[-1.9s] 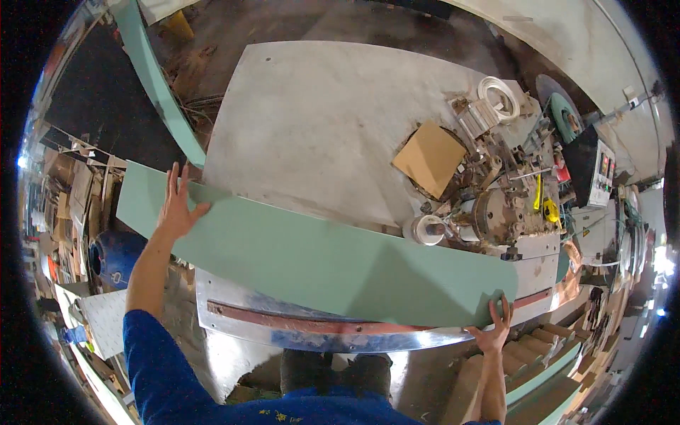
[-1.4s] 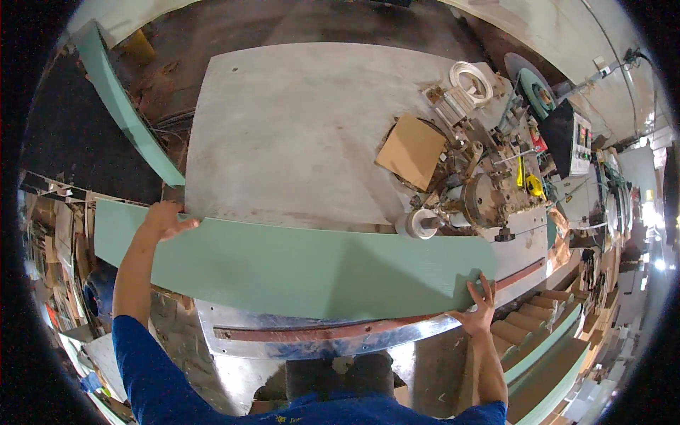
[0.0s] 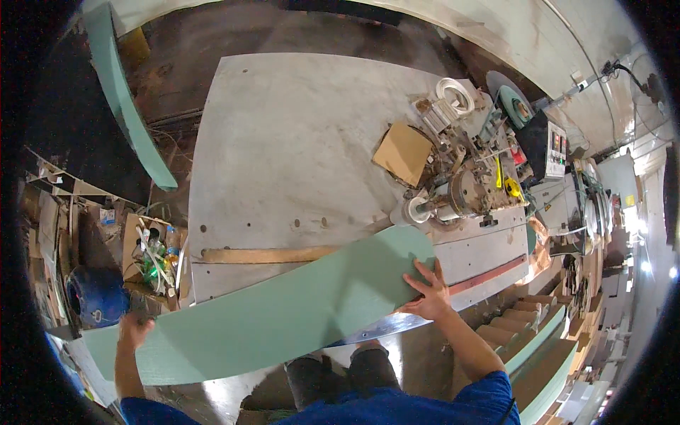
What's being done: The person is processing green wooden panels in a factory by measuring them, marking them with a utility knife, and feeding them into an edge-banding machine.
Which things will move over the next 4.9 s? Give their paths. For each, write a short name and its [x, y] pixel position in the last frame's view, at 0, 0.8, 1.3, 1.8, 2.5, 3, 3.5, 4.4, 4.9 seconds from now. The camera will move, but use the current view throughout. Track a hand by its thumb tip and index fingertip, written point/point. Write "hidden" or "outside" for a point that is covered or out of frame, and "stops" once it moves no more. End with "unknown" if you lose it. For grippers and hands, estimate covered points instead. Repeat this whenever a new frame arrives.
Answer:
long green wooden panel with a rounded end: [244, 331] [337, 359] [423, 346] [481, 308] [487, 273] [486, 265] [469, 261] [400, 268] [366, 270]
left hand: [150, 321]/[141, 321] outside [434, 412]/[431, 416] [496, 327]/[491, 330] [496, 290]/[486, 294] [519, 281]/[503, 295] [510, 274]/[494, 285] [416, 307]/[403, 270] [386, 307]/[374, 270]
right hand: [401, 309]/[405, 278] [408, 290]/[399, 268] [409, 287]/[403, 248] [518, 291]/[511, 282] [543, 267]/[539, 265] [532, 254]/[527, 254] [530, 248]/[524, 242] [523, 249]/[523, 242] [516, 247]/[516, 239]

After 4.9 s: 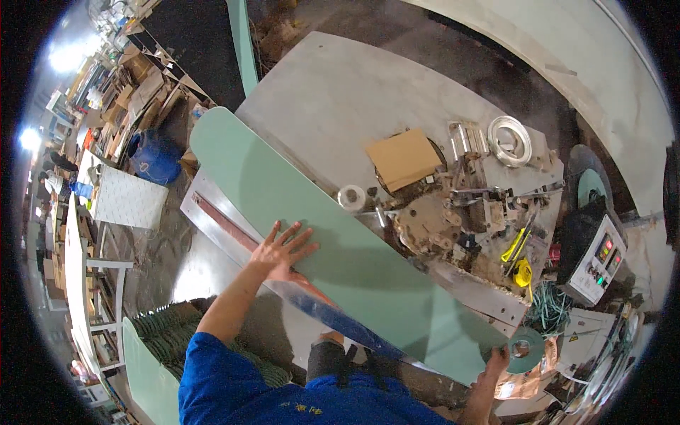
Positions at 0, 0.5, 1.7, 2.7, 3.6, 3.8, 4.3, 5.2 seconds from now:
long green wooden panel with a rounded end: [324, 248] [299, 228] [275, 197] [259, 171] [233, 165] [226, 168] [213, 166] [199, 198]
left hand: [304, 281]/[316, 243] [283, 262]/[294, 225] [238, 210]/[251, 177] [209, 149]/[209, 143] [184, 132]/[194, 139] [178, 135]/[189, 140] [173, 147]/[181, 155] [164, 170]/[155, 154]
right hand: [494, 347]/[503, 341] [486, 334]/[495, 329] [433, 324]/[446, 322] [388, 280]/[400, 279] [346, 242]/[352, 240] [339, 236]/[345, 235] [341, 216]/[346, 215] [343, 320]/[356, 328]

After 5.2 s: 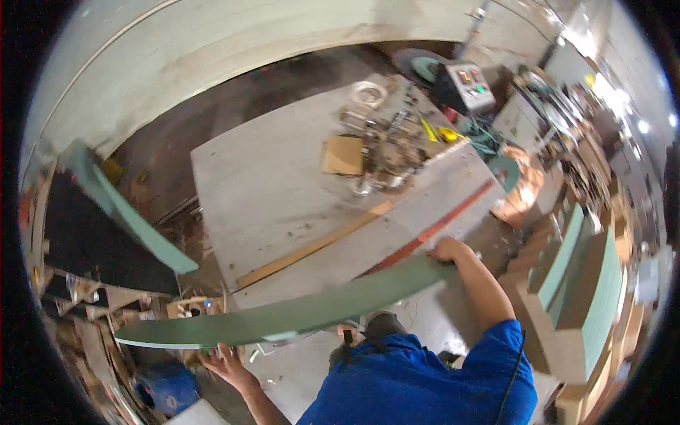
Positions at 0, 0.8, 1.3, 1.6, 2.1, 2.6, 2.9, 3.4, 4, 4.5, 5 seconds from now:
long green wooden panel with a rounded end: [276, 320] [276, 284] [310, 280] [315, 277] [318, 269] [327, 261] [311, 268] [274, 275] [274, 282] [289, 311] [309, 337]
left hand: [225, 343]/[198, 347] [254, 297]/[232, 289] [253, 299]/[236, 289] [252, 293]/[235, 284] [248, 286]/[235, 276] [247, 281]/[234, 269] [255, 281]/[241, 271] [270, 277]/[252, 266] [281, 303]/[243, 308] [249, 336]/[257, 326] [273, 363]/[271, 355]
right hand: [426, 255]/[434, 253] [407, 227]/[409, 210] [438, 205]/[427, 206] [463, 194]/[453, 191] [436, 233]/[440, 229] [438, 228]/[439, 222] [442, 227]/[445, 222] [480, 245]/[485, 239] [296, 275]/[274, 253] [330, 289]/[310, 266] [411, 319]/[392, 287]

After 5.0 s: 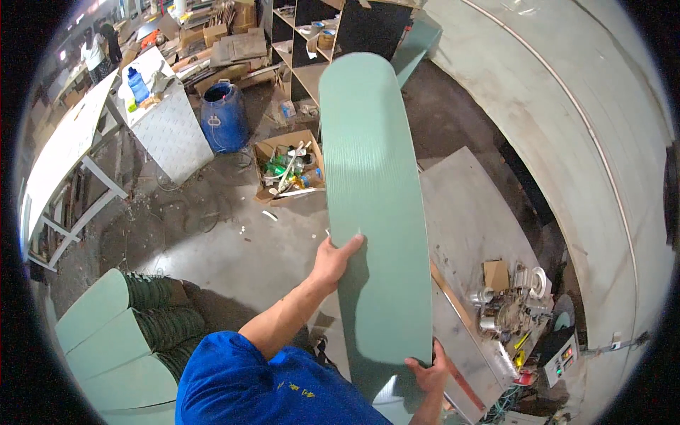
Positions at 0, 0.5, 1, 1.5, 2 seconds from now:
long green wooden panel with a rounded end: [385, 271] [390, 277] [339, 188] [182, 302] [154, 343]
left hand: [360, 237]/[356, 235] [352, 292]/[346, 270] [198, 287]/[195, 273] [189, 345]/[182, 349] [245, 424]/outside
right hand: [404, 359]/[429, 336] [400, 368]/[424, 347] [356, 270]/[360, 252] [173, 171]/[189, 155] [118, 278]/[126, 292]

